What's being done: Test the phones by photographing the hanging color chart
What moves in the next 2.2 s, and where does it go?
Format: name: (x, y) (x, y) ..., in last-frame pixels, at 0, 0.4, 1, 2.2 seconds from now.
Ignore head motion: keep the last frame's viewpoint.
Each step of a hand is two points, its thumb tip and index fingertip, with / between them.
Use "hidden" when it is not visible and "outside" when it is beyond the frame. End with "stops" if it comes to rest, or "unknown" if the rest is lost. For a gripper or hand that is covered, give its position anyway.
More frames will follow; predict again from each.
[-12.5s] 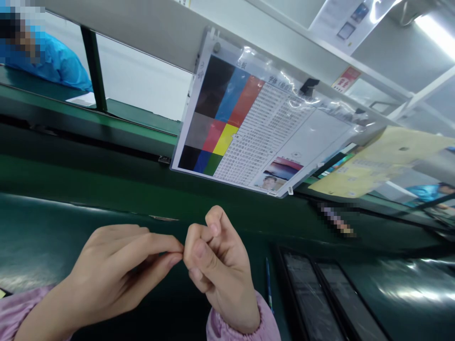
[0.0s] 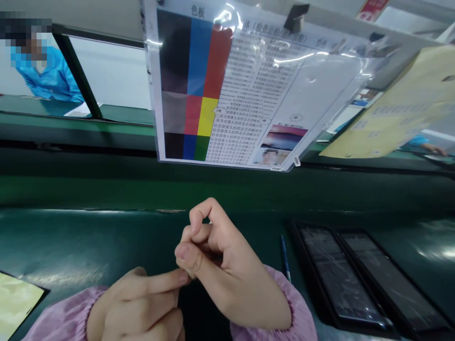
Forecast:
right hand: (173, 248)/(193, 232) (183, 232)/(203, 233) (192, 220)/(202, 224) (191, 218)/(199, 222)

